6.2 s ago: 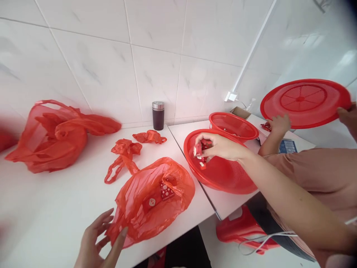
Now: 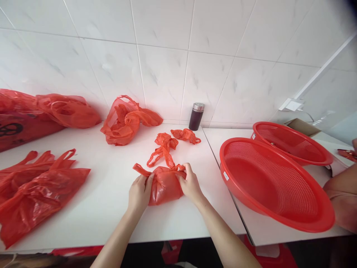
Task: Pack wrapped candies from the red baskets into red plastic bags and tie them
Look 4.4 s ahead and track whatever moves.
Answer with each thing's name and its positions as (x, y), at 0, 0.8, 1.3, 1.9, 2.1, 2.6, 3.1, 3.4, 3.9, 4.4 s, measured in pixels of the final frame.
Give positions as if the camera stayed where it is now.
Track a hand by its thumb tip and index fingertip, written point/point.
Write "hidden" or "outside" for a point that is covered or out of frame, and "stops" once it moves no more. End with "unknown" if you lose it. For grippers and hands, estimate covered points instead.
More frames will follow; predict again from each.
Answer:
red plastic bag with candies: (165, 186) (168, 181) (168, 181) (169, 184) (169, 184) (170, 186) (168, 188) (167, 186) (153, 182) hidden
left hand: (152, 174)/(153, 179) (156, 172)/(153, 181) (156, 173)/(153, 182) (161, 176)/(162, 173) (159, 176)/(161, 174) (161, 176)/(162, 173) (154, 181)/(160, 183) (130, 177)/(133, 171) (157, 168)/(156, 169) unknown
right hand: (178, 174)/(180, 171) (183, 172)/(180, 168) (183, 173)/(180, 168) (177, 174)/(180, 169) (178, 173)/(180, 169) (176, 175)/(180, 170) (189, 162)/(194, 169) (187, 164)/(191, 168) (194, 162)/(194, 160) (189, 164)/(191, 163)

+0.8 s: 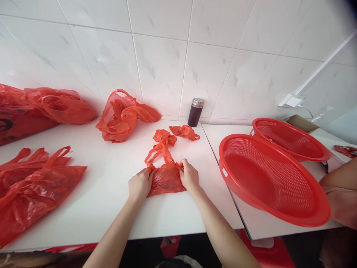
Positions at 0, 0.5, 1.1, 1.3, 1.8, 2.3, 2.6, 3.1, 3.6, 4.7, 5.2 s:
red plastic bag with candies: (166, 179) (166, 180) (167, 183) (167, 183) (167, 184) (165, 189) (162, 189) (153, 180) hidden (53, 190) (63, 179)
left hand: (154, 170)/(151, 179) (154, 170)/(152, 179) (159, 174)/(160, 170) (158, 173)/(160, 171) (159, 173)/(160, 170) (152, 179)/(158, 180) (127, 175)/(130, 169) (155, 165)/(154, 166) unknown
right hand: (181, 169)/(179, 165) (182, 170)/(179, 165) (176, 171)/(178, 166) (177, 170)/(178, 166) (175, 172)/(179, 168) (188, 159)/(193, 166) (186, 161)/(189, 166) (193, 159)/(193, 157) (188, 162)/(189, 160) (175, 166)/(175, 165) (179, 159)/(177, 159)

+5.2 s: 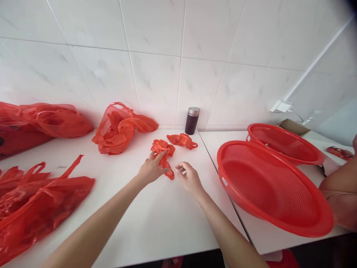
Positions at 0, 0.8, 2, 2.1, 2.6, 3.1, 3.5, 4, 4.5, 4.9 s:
crumpled red plastic bag: (163, 153) (162, 137) (157, 139) (152, 140) stops
thin red plastic bag: (182, 141) (182, 141) (182, 141) (182, 139) (183, 171) (177, 186) (176, 189) (191, 190) (169, 201) (179, 208)
left hand: (168, 168)/(163, 153) (146, 154)/(150, 145) (169, 162)/(171, 154) (170, 158)/(171, 151) (179, 170)/(179, 169) (154, 186)/(152, 183) (139, 199)/(147, 189) (150, 191)/(148, 191) (136, 202)/(136, 201) (141, 202)/(148, 187)
right hand: (178, 170)/(176, 170) (171, 139)/(167, 133) (185, 155)/(184, 148) (182, 151)/(182, 143) (196, 149)/(193, 148) (196, 157)/(194, 155) (202, 168)/(198, 160) (179, 192)/(170, 195) (197, 208)/(184, 189) (232, 199)/(215, 174)

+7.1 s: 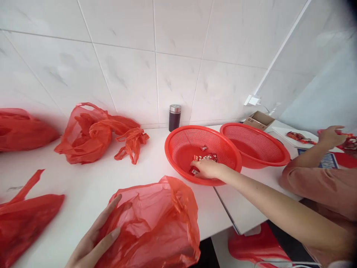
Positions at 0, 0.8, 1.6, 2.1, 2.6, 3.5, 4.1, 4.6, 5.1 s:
thin red plastic bag: (152, 225) (154, 221) (153, 216) (162, 222) (163, 224) (163, 222) (162, 222) (159, 222) (155, 222)
red candy with white label: (195, 172) (148, 204) (166, 204) stops
red patterned candy packet: hidden (193, 163) (193, 163) (189, 163) (186, 163) (151, 211) stops
small orange-red candy: hidden hidden hidden hidden hidden (179, 167) (181, 164) (170, 167) (158, 210)
left hand: (116, 222)/(116, 200) (125, 216)/(121, 194) (124, 211)/(114, 190) (132, 216)/(127, 194) (131, 213)/(126, 193) (132, 214)/(126, 192) (130, 217)/(125, 195) (121, 222)/(115, 198) (121, 229)/(115, 201)
right hand: (197, 176)/(195, 170) (146, 208)/(138, 202) (176, 218)/(163, 193) (196, 165)/(193, 161) (189, 172)/(182, 157) (155, 204)/(150, 196) (182, 170)/(180, 171) (171, 174)/(170, 168) (166, 212)/(159, 211)

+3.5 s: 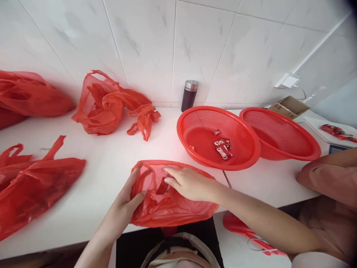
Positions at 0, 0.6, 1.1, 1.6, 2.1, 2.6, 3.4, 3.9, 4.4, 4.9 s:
thin red plastic bag: (173, 196) (172, 196) (170, 195) (167, 195) (169, 196) (169, 197) (167, 198) (167, 201) (167, 195) (160, 194)
small orange-red candy: (192, 148) (192, 145) (186, 147) (169, 185) (170, 191) stops
white and red candy packet: (224, 153) (224, 153) (224, 153) (224, 153) (220, 153) (218, 153) (184, 164) (165, 180) (144, 189) (144, 189)
left hand: (145, 185)/(139, 165) (144, 187)/(138, 168) (136, 191)/(129, 169) (136, 196)/(129, 171) (139, 201)/(133, 176) (139, 201)/(132, 175) (136, 198)/(131, 175) (139, 203)/(139, 186) (141, 200)/(137, 178) (133, 199)/(125, 175)
right hand: (167, 179)/(161, 171) (193, 152)/(191, 152) (186, 154)/(184, 147) (176, 188)/(170, 186) (210, 149)/(211, 147) (219, 157)/(217, 150) (192, 162)/(180, 157) (173, 180)/(170, 179) (178, 173)/(167, 163) (186, 201)/(173, 172)

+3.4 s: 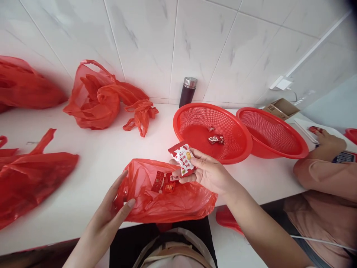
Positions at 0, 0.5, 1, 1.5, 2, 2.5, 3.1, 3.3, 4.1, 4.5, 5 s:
thin red plastic bag: (165, 193) (164, 196) (164, 190) (157, 189) (158, 189) (158, 187) (154, 189) (155, 189) (155, 187) (155, 187) (154, 184)
white and red candy packet: (183, 159) (164, 174) (142, 183) stops
dark red candy with white emblem: (214, 139) (214, 139) (214, 139) (214, 139) (210, 140) (208, 124) (156, 177) stops
dark red candy packet: (220, 139) (220, 139) (220, 139) (220, 139) (204, 136) (191, 133) (180, 137) (180, 137) (182, 134) (184, 143) (162, 161)
left hand: (133, 193)/(128, 171) (136, 198)/(136, 181) (138, 195)/(133, 173) (130, 194)/(121, 170) (133, 195)/(119, 170) (132, 192)/(119, 169) (131, 192)/(115, 170) (130, 191)/(116, 170) (129, 192)/(120, 172) stops
right hand: (191, 158)/(179, 152) (171, 175)/(168, 174) (176, 169)/(165, 159) (183, 196)/(171, 167) (212, 142)/(212, 135) (205, 133)/(203, 131) (162, 186)/(153, 177) (171, 163)/(164, 161) (185, 138)/(185, 135) (186, 151)/(186, 140) (202, 130)/(200, 123)

